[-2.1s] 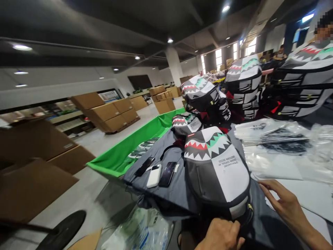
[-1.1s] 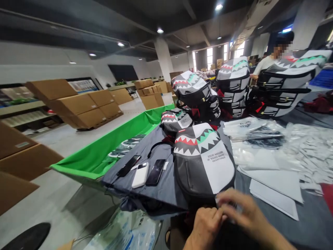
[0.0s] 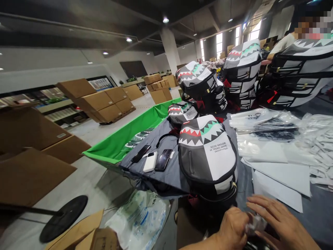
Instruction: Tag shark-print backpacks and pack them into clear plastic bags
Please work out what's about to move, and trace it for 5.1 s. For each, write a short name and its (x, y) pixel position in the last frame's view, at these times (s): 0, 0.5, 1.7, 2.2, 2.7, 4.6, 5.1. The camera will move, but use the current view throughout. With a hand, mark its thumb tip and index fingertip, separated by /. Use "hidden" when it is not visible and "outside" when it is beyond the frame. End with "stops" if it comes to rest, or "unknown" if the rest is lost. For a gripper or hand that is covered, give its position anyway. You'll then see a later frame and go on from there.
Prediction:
shark-print backpack: (207, 157) (207, 157) (207, 157) (206, 155) (207, 157) (198, 143) (202, 152)
translucent wrapping sheet: (256, 224) (209, 211) (228, 197) (224, 197) (222, 202) (215, 165) (214, 195)
left hand: (254, 223)/(255, 223) (197, 195)/(197, 201) (212, 203)/(214, 203) (215, 202)/(218, 199) (216, 207)/(211, 201) (200, 177)/(200, 177) (209, 206)/(202, 197)
right hand: (254, 223)/(245, 209) (222, 204)/(221, 200) (235, 184)/(239, 187) (233, 196)/(226, 193) unknown

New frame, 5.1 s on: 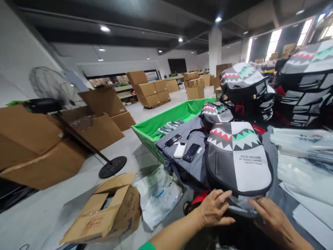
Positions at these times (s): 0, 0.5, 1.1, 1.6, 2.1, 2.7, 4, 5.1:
translucent wrapping sheet: (241, 208) (242, 205) (241, 210) (241, 216) (241, 215) (255, 216) (256, 206) hidden
left hand: (232, 216)/(226, 203) (230, 205)/(229, 194) (231, 209)/(229, 209) (230, 220)/(230, 217) (225, 218)/(226, 216) (250, 218)/(241, 218) (258, 219)/(256, 204) unknown
right hand: (259, 208)/(248, 199) (255, 204)/(251, 204) (253, 211)/(254, 216) (247, 211)/(256, 217) (261, 216)/(262, 224) (263, 211)/(268, 216) (267, 210)/(257, 209) unknown

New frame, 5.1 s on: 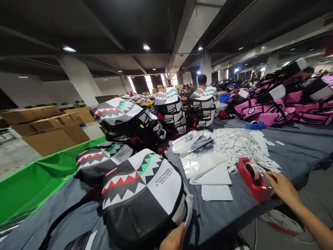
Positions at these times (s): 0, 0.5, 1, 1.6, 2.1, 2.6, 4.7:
shark-print backpack: hidden hidden hidden (152, 194) (153, 195) (153, 194) (138, 208)
translucent wrapping sheet: hidden hidden hidden (189, 215) (190, 216) (191, 215) outside
right hand: (262, 175)/(263, 178) (266, 182)/(269, 187) (213, 214)/(215, 224) (188, 229)/(191, 238) (186, 230)/(189, 236) (195, 212)/(193, 207) (188, 230)/(188, 216)

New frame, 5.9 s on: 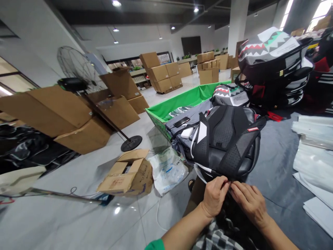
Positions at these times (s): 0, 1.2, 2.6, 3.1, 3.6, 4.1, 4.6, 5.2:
translucent wrapping sheet: (209, 182) (204, 170) (210, 177) stops
translucent wrapping sheet: hidden hidden outside (282, 229) (257, 202) (241, 184) (244, 188) (244, 188)
black hang tag: hidden (235, 204) hidden hidden (228, 213) (253, 208) (252, 205) (249, 206)
left hand: (227, 183)/(229, 183) (221, 179)/(225, 179) (307, 242)/(296, 249) (237, 188)/(232, 178) (227, 180)/(232, 193) (245, 201)/(241, 200) (234, 177)/(231, 179) (233, 180)/(229, 179)
right hand: (237, 191)/(230, 186) (276, 208)/(276, 202) unknown

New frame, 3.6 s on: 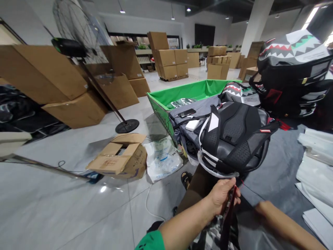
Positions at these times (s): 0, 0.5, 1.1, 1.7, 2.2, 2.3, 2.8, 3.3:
translucent wrapping sheet: (262, 205) (245, 185) (247, 190) (247, 190) (238, 190) (238, 191) (242, 190) (247, 190)
black hang tag: (230, 212) (253, 210) (251, 206) (248, 207) (242, 215) (241, 217) (243, 215) (244, 212)
left hand: (236, 180)/(236, 193) (248, 202)/(243, 200) (238, 177)/(234, 179) (236, 180)/(231, 179) (237, 177)/(233, 183) (239, 178)/(234, 181) (243, 179)/(240, 181) (239, 180)/(234, 180)

